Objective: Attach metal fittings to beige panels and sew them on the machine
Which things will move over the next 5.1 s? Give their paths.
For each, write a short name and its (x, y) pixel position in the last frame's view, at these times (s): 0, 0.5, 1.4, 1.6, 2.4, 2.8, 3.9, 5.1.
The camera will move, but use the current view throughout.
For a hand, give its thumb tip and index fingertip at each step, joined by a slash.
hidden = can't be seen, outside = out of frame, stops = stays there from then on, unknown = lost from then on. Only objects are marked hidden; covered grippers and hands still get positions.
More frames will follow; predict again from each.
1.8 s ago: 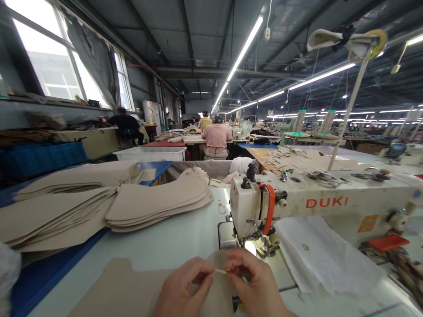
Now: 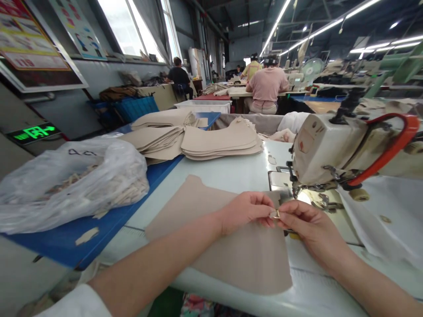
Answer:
small metal ring fitting: (277, 214) (274, 219) (272, 209) (273, 208) (272, 210) (272, 211) (266, 207) (279, 209)
small beige fabric tab: (273, 214) (272, 222) (271, 211) (272, 209) (270, 211) (270, 211) (270, 209) (285, 210)
left hand: (282, 216)/(275, 214) (278, 223)/(270, 216) (266, 213)/(263, 212) (270, 213)/(264, 211) (266, 212)/(265, 215) (268, 213)/(273, 213) unknown
right hand: (280, 215)/(280, 216) (277, 217)/(276, 219) (278, 213)/(277, 218) (278, 213)/(279, 217) (272, 212)/(274, 213) (274, 215)/(276, 221) (279, 216)/(273, 215) (290, 216)/(291, 217)

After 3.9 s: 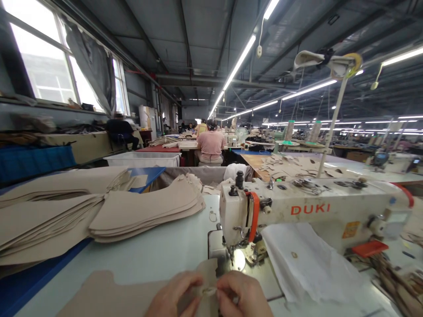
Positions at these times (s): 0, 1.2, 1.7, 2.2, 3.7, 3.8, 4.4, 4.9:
beige fabric panel: (139, 305) hidden (152, 312) (153, 316) outside outside outside outside
small metal ring fitting: (206, 291) (218, 288) hidden hidden hidden hidden hidden hidden
small beige fabric tab: (211, 291) (224, 288) (222, 285) hidden hidden hidden hidden hidden
right hand: (221, 299)/(215, 301) (230, 294)/(229, 295) (227, 289)/(227, 294) (226, 285)/(227, 292) outside outside outside outside/(228, 316)

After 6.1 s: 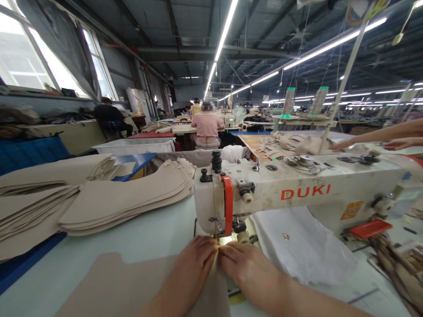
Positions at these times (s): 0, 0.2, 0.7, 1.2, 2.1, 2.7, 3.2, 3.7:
beige fabric panel: (152, 291) (152, 291) (152, 292) (151, 293) (147, 303) (152, 284) (153, 279) (148, 287)
right hand: (223, 273)/(221, 269) (223, 273)/(222, 268) (223, 272)/(222, 267) (223, 272)/(222, 267) (220, 289)/(223, 286) (219, 281)/(222, 279) (218, 273)/(219, 270) (218, 277)/(218, 277)

